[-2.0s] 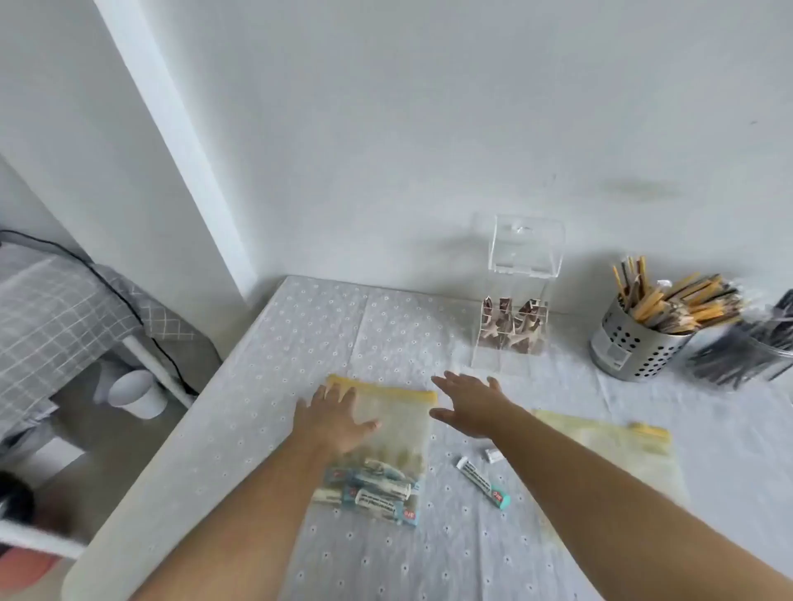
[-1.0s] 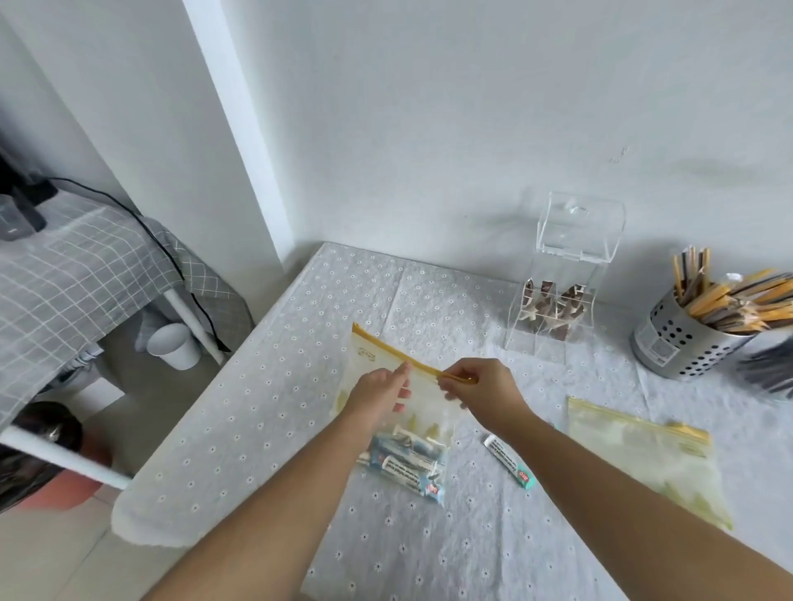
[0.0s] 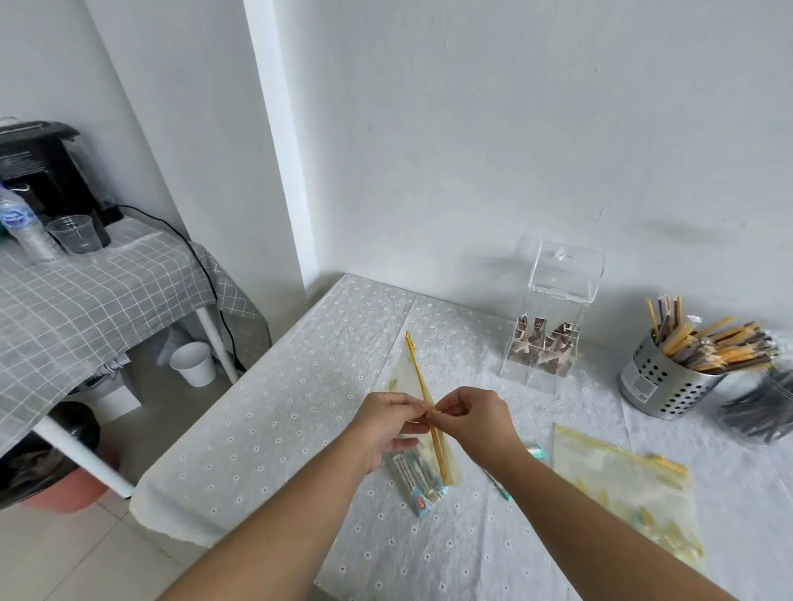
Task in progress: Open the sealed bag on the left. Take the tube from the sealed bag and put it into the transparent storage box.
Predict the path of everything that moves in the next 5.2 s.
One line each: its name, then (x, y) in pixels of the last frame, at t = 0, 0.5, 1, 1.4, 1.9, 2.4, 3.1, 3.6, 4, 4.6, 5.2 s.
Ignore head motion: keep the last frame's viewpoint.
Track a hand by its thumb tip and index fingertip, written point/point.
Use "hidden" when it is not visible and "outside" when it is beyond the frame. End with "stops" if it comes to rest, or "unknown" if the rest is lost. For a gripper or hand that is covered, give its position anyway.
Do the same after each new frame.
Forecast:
clear zip bag with bright yellow seal: (419, 427) (421, 426) (420, 424) (442, 421) (434, 421) (428, 407) (402, 381) (408, 393) (409, 387) (421, 389) (419, 390)
left hand: (429, 407)/(433, 409) (433, 402)/(437, 410) (432, 400)/(431, 408) (439, 406)/(436, 413) (436, 389)/(430, 395) (391, 364)/(395, 370) (390, 349)/(390, 354) (398, 378)/(398, 369) (391, 361)/(394, 359) stops
right hand: (423, 411)/(436, 414) (435, 407)/(437, 424) (435, 406)/(434, 418) (469, 396)/(467, 404) (454, 405)/(453, 412) (484, 366)/(490, 380) (410, 392)/(403, 381) (409, 406)/(403, 401) (411, 408)/(407, 396) (407, 417)/(404, 404) (403, 403)/(404, 407)

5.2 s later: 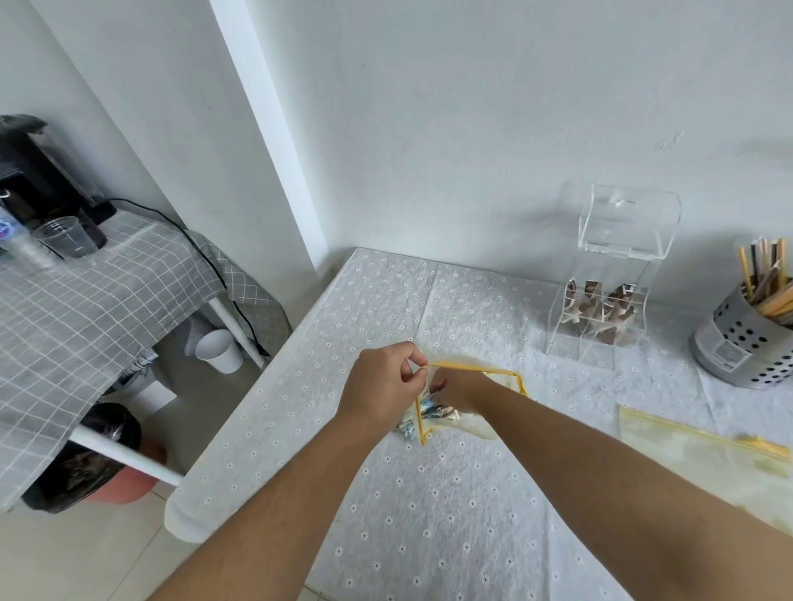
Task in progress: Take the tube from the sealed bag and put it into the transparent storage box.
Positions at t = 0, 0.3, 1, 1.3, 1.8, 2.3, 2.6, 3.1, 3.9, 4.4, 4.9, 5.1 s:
clear zip bag with bright yellow seal: (458, 400) (452, 399) (464, 370) (486, 362) (501, 358) (496, 358) (488, 363) (486, 378) (488, 382) (486, 380) (481, 381) (488, 377)
bunch of blue and white tubes: hidden (431, 408) (490, 354) (586, 294) (585, 317) (570, 327) stops
bunch of blue and white tubes: hidden hidden hidden hidden hidden hidden hidden hidden (466, 395) (463, 390) (477, 379) (512, 356)
left hand: (424, 366)/(426, 363) (421, 363)/(423, 360) (448, 316)/(453, 318) (458, 325)/(461, 328) (469, 329)/(472, 334) (463, 324)/(467, 325) (462, 332)/(464, 333) (451, 342)/(454, 346) (456, 345)/(457, 346) (456, 344)/(457, 347) (458, 337)/(461, 341) (462, 336)/(466, 341)
right hand: (437, 398)/(439, 402) (425, 398)/(429, 399) (506, 334)/(499, 334) (605, 266)/(596, 266) (587, 298)/(580, 298) (559, 295)/(552, 292) (480, 374)/(468, 365) (457, 399)/(449, 378) (449, 380)/(457, 379) (446, 369)/(444, 365) (467, 367)/(467, 369) (519, 334)/(518, 340)

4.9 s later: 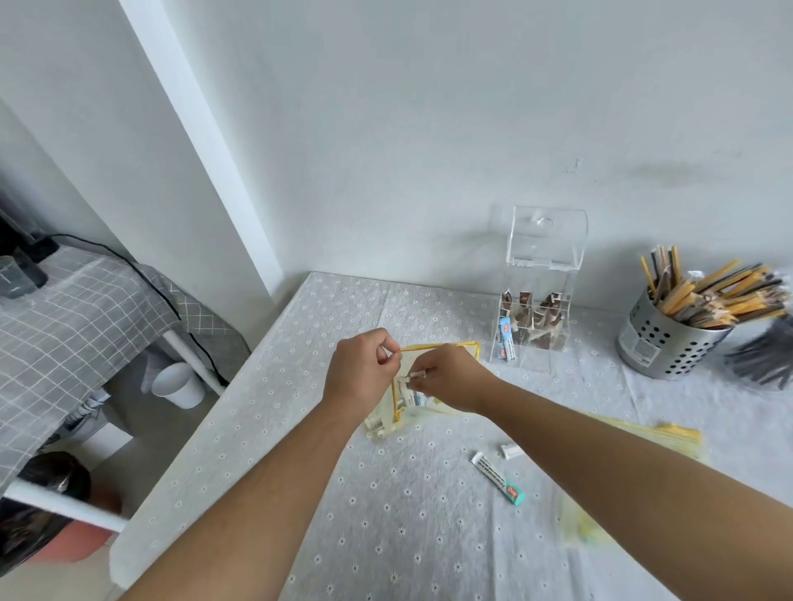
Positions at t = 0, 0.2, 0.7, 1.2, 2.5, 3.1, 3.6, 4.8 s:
clear zip bag with bright yellow seal: (419, 394) (425, 389) (437, 381) (440, 375) (426, 395) (428, 393) (423, 392) (440, 381)
bunch of blue and white tubes: (419, 392) (446, 367) (525, 303) (516, 339) (510, 337) (510, 337) (510, 337) hidden
bunch of blue and white tubes: hidden hidden hidden hidden hidden hidden (412, 406) (519, 327)
right hand: (408, 382)/(409, 383) (451, 346)/(450, 353) (524, 282)/(522, 292) (522, 307)/(515, 308) (411, 416)/(403, 400) (401, 406)/(398, 397) (411, 394)/(405, 393) (518, 305)/(514, 297)

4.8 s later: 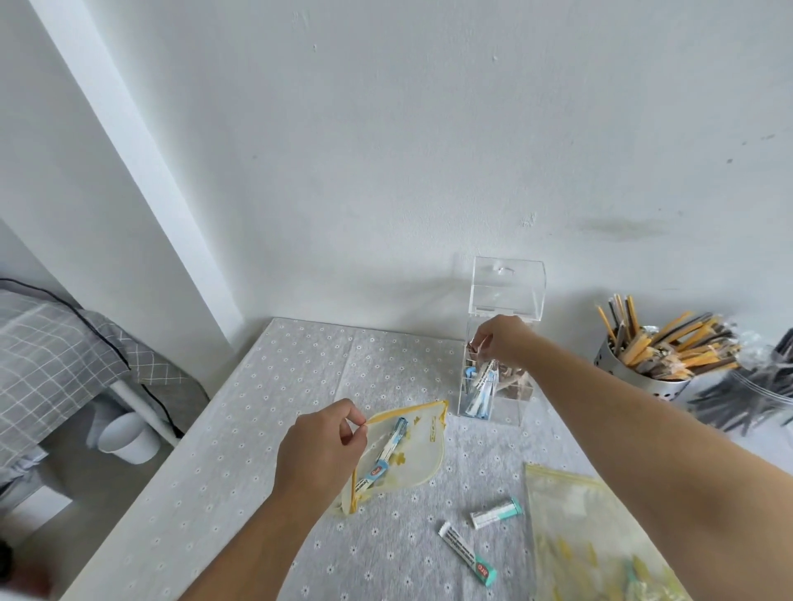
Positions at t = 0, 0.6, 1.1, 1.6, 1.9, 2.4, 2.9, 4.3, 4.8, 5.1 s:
clear zip bag with bright yellow seal: (396, 452) (401, 445) (390, 450) (380, 478) (376, 478) (379, 473) (383, 475) (377, 469) (396, 451) (400, 444)
bunch of blue and white tubes: (482, 382) (479, 393) (473, 396) (473, 396) (473, 396) (473, 396) (473, 396) hidden hidden hidden
bunch of blue and white tubes: (383, 455) (385, 452) (388, 447) (360, 493) (374, 477) (377, 481) (377, 479) (408, 430) (486, 361) (478, 382)
left hand: (365, 422)/(364, 429) (370, 418)/(368, 422) (359, 415)/(361, 419) (357, 437)/(358, 439) (355, 436)/(357, 440) (359, 431)/(360, 436) (364, 434)/(364, 435) (364, 410)/(367, 415) (360, 411)/(364, 418) (367, 414)/(370, 420)
right hand: (480, 358)/(476, 349) (474, 374)/(471, 364) (451, 363)/(449, 355) (370, 464)/(358, 457) (374, 482)/(377, 464) (392, 460)/(389, 466) (387, 471)/(384, 465) (419, 412)/(416, 409) (492, 335)/(487, 337) (477, 357)/(471, 355)

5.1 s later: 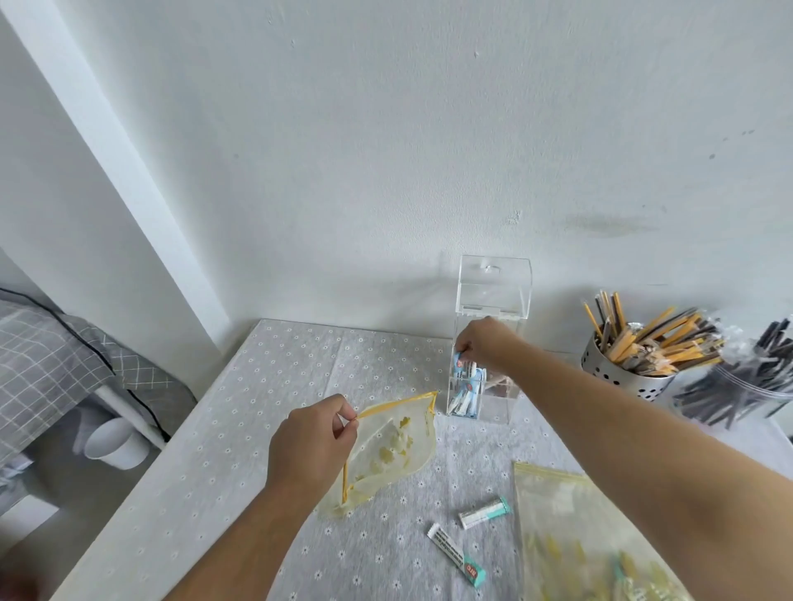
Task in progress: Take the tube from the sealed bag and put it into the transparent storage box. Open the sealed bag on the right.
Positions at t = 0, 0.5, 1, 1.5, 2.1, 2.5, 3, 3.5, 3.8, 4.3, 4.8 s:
clear zip bag with bright yellow seal: (384, 449) (390, 445) (389, 448) (384, 447) (348, 466) (332, 496) (327, 507) (337, 520) stops
clear zip bag with pale yellow seal: (592, 539) (592, 539) (592, 539) (592, 539) (592, 539) (592, 539) (592, 539) (592, 539) (592, 539) (628, 567) (626, 524)
left hand: (353, 418)/(355, 424) (360, 418)/(362, 423) (359, 421)/(361, 426) (357, 410)/(360, 414) (262, 411)/(306, 419) (295, 494)/(285, 494) (318, 525)/(308, 476) (339, 506)/(329, 452) (473, 486)/(464, 430) (555, 498)/(519, 451) (538, 452)/(540, 453)
right hand: (464, 357)/(459, 354) (460, 371)/(465, 369) (469, 370)/(470, 377) (457, 358)/(446, 349) (396, 429)/(389, 431) (379, 454)/(401, 446) (333, 520)/(351, 472) (371, 523)/(376, 483) (535, 493)/(527, 455) (603, 525)/(597, 480) (645, 472)/(646, 473)

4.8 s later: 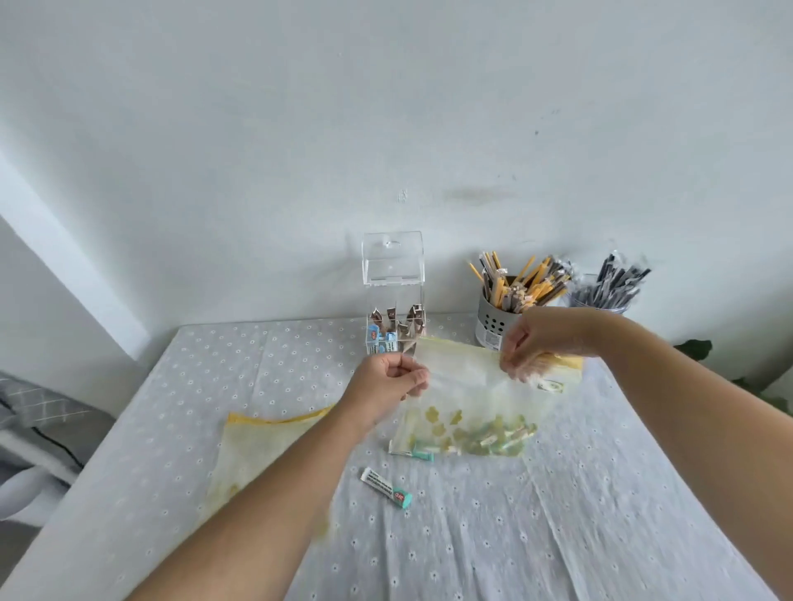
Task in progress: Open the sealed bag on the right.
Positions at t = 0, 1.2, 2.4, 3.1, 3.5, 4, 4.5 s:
clear zip bag with pale yellow seal: (477, 399) (252, 416) (274, 425) (292, 425) (284, 414) stops
left hand: (427, 374)/(427, 373) (287, 399)/(293, 383) (309, 404)/(311, 407) (306, 406)/(301, 411) (266, 389)/(259, 387) (271, 399)/(278, 391) (243, 375)/(235, 390)
right hand: (505, 372)/(505, 372) (286, 403)/(290, 395) (317, 403)/(318, 416) (316, 391)/(314, 400) (321, 385)/(321, 394) (318, 368)/(313, 378) (351, 361)/(354, 370)

